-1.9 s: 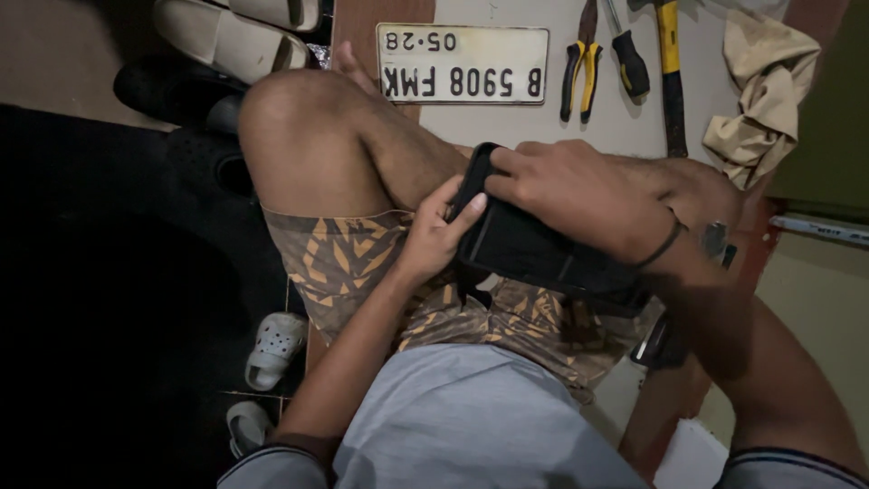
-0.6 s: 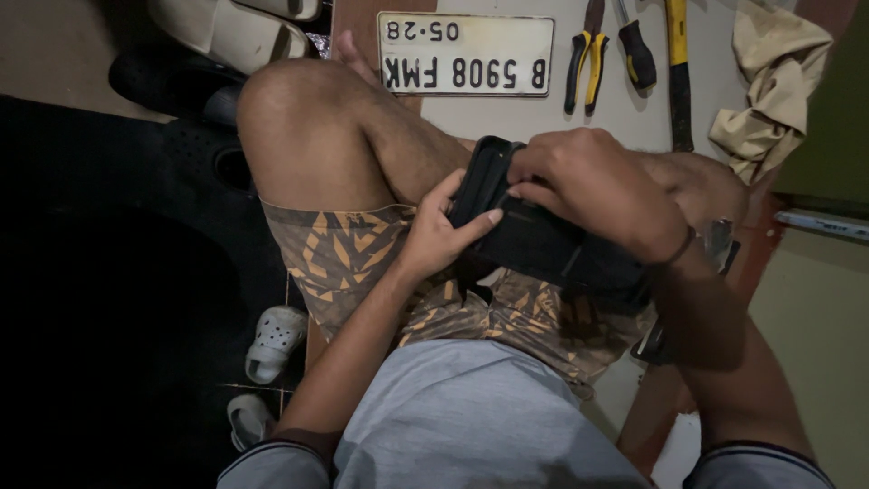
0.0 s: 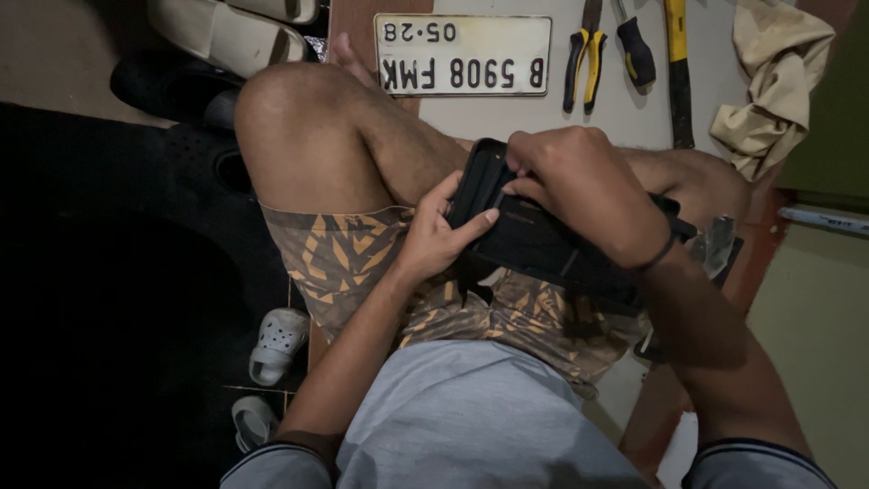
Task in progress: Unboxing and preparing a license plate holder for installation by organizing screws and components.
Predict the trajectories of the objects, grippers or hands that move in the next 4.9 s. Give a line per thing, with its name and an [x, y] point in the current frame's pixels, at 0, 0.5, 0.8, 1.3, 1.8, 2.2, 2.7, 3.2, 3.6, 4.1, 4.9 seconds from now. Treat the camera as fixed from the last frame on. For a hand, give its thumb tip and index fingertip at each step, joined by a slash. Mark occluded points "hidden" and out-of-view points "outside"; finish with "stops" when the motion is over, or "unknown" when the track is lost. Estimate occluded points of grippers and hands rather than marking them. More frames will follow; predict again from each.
black plate holder with red stripe: [563, 239] [567, 237] [587, 235] [589, 236] [591, 238] [594, 238] [593, 237] [591, 237] [592, 239] [589, 233] [579, 236]
black plate holder with white stripe: [540, 224] [548, 223] [559, 221] [563, 224] [568, 226] [570, 226] [569, 224] stops
right hand: [508, 187]/[517, 162] [533, 173]/[545, 140] [522, 208]/[533, 182] [508, 210]/[523, 184] [511, 211]/[518, 184] [511, 214]/[514, 180] [519, 209]/[521, 176] [532, 202]/[531, 168] [509, 218]/[516, 184] [509, 215]/[524, 164] [624, 249]/[645, 227]

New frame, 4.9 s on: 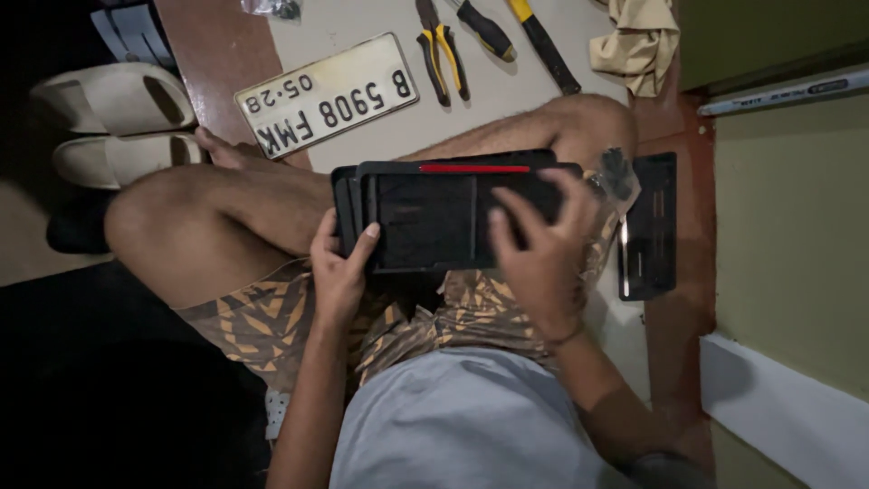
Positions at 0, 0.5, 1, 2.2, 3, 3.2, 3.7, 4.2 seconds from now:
black plate holder with red stripe: [464, 217] [461, 217] [464, 211] [683, 170] [439, 203] [450, 203] [463, 226] [418, 151]
black plate holder with white stripe: [445, 211] [454, 208] [455, 205] [412, 221] [185, 287] [182, 292] [166, 277] [331, 233]
left hand: [375, 226]/[361, 205] [378, 231]/[362, 207] [378, 227]/[363, 199] [314, 252]/[313, 224] [192, 381]/[196, 370] [191, 400]/[167, 358] [158, 343]/[99, 335] [222, 295]/[228, 287]
right hand: [494, 217]/[497, 191] [563, 199]/[572, 184] [559, 210]/[569, 177] [638, 238]/[633, 125] [413, 284]/[439, 177] [417, 278]/[451, 175] [441, 295]/[481, 192] [484, 197]/[486, 157]

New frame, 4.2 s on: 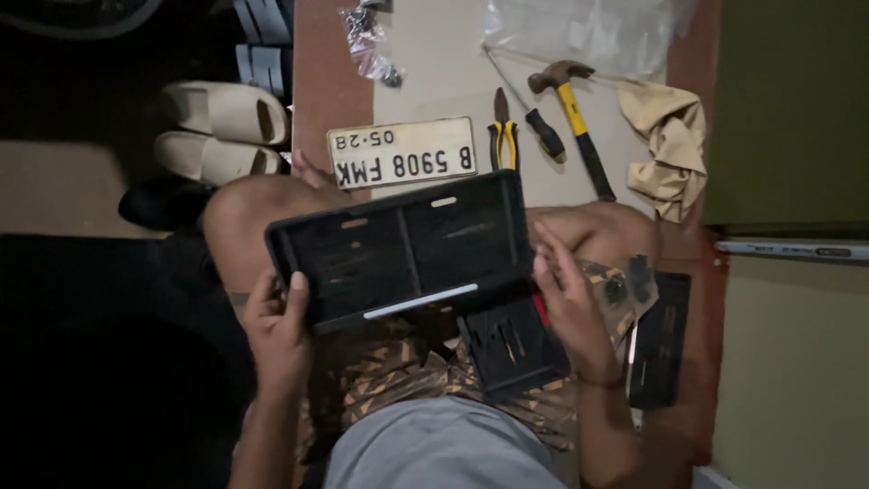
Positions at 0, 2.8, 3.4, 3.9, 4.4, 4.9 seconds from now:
black plate holder with white stripe: [401, 251] outside stops
left hand: [299, 274]/[303, 270] outside outside outside [397, 122]/[392, 118] [391, 167]/[374, 127]

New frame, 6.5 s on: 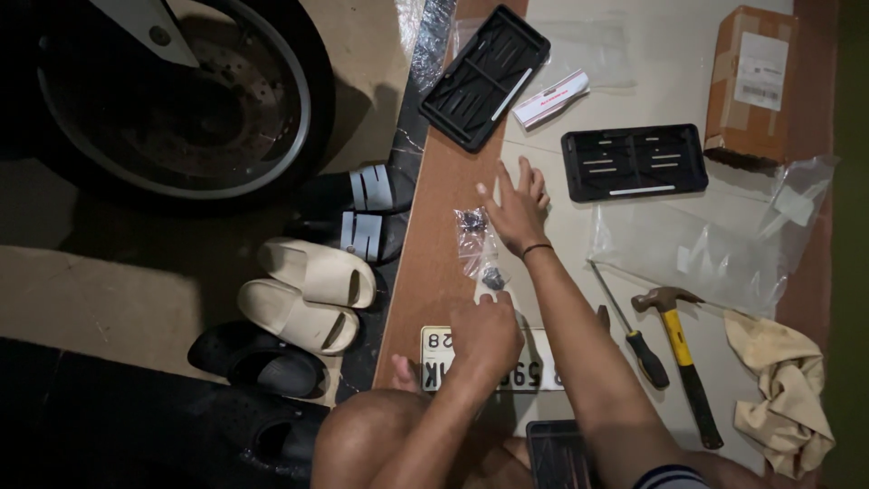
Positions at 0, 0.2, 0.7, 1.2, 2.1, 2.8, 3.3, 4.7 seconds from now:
bunch of small clear screw bags: [477, 247] [477, 247] [477, 247] [477, 247] [477, 247] [491, 195] [488, 182] [703, 248]
left hand: [504, 325]/[500, 310] [504, 323]/[501, 309] [504, 322]/[501, 308] [504, 317]/[501, 310] [456, 259]/[444, 252] [499, 256]/[481, 258] [509, 250]/[488, 246] [542, 464]/[517, 430]
right hand: [480, 191]/[498, 163] [494, 181]/[506, 163] [485, 183]/[506, 154] [517, 186]/[521, 177] [556, 330]/[562, 302] [507, 224]/[516, 220] [487, 190]/[499, 186] unknown

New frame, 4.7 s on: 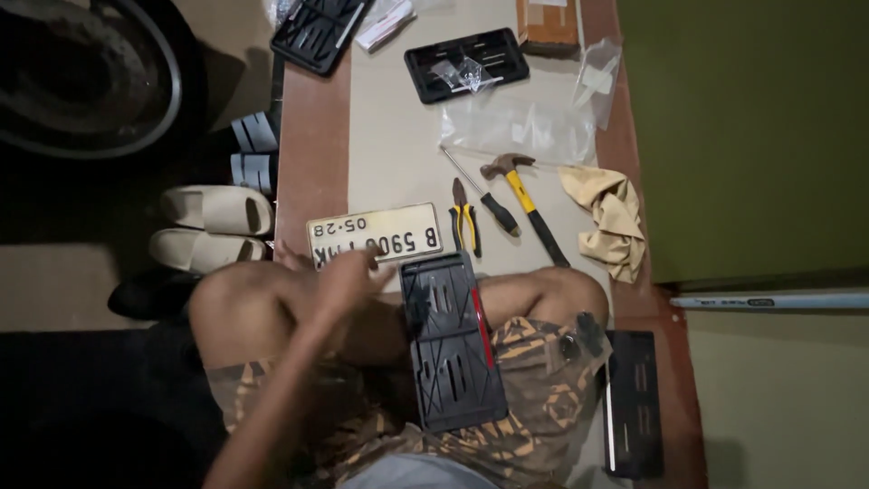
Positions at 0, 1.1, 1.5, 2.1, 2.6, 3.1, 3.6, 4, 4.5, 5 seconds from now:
black plate holder with red stripe: [454, 342] [455, 336] [438, 327] [431, 355] [408, 380] [441, 375] [448, 368] stops
clear zip bag of black parts: [591, 336] [591, 336] [591, 336] [591, 336] [591, 336] [623, 348] [560, 401] [551, 438] [558, 442] [553, 415]
left hand: [395, 269]/[381, 259] [415, 311]/[401, 296] [411, 296]/[407, 270] [409, 317]/[404, 297] [371, 331]/[377, 316] [477, 344]/[473, 320] [545, 386]/[551, 364] [521, 414]/[521, 403] [521, 437]/[516, 428] [555, 379]/[552, 365]

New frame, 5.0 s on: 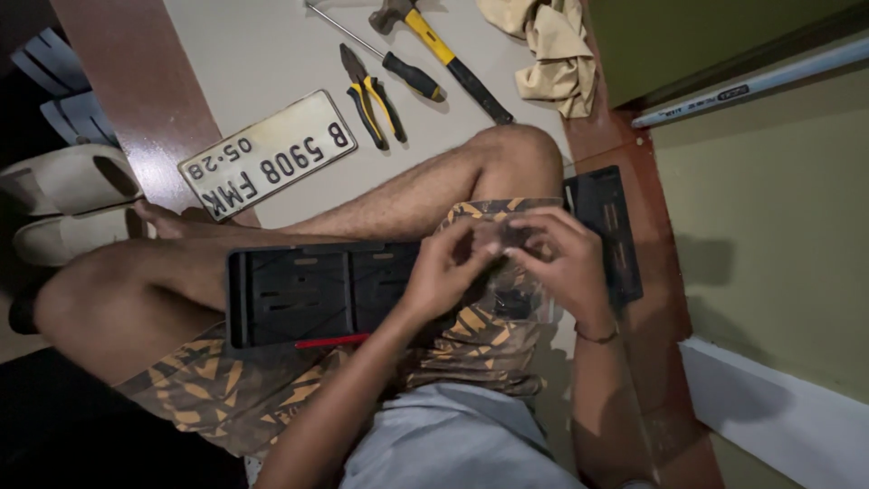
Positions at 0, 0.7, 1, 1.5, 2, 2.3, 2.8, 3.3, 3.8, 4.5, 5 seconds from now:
clear zip bag of black parts: [509, 278] [514, 307] [517, 311] [510, 289] [507, 300] [506, 299] [504, 301] [500, 299] [500, 292] [505, 290] [399, 265]
left hand: [494, 249]/[490, 233] [478, 307]/[478, 302] [469, 310]/[470, 304] [495, 282]/[490, 280] [498, 303]/[501, 285] [496, 301]/[500, 286] [490, 294]/[493, 284] [488, 289]/[489, 282] [485, 276]/[485, 274] [493, 262]/[489, 256] [382, 255]/[374, 243]
right hand: [511, 252]/[515, 220] [524, 338]/[541, 287] [528, 342]/[548, 303] [515, 280]/[518, 259] [511, 289]/[504, 278] [513, 290]/[503, 280] [510, 291]/[501, 281] [505, 289]/[499, 284] [503, 279]/[498, 275] [503, 253]/[500, 252] [391, 241]/[393, 235]

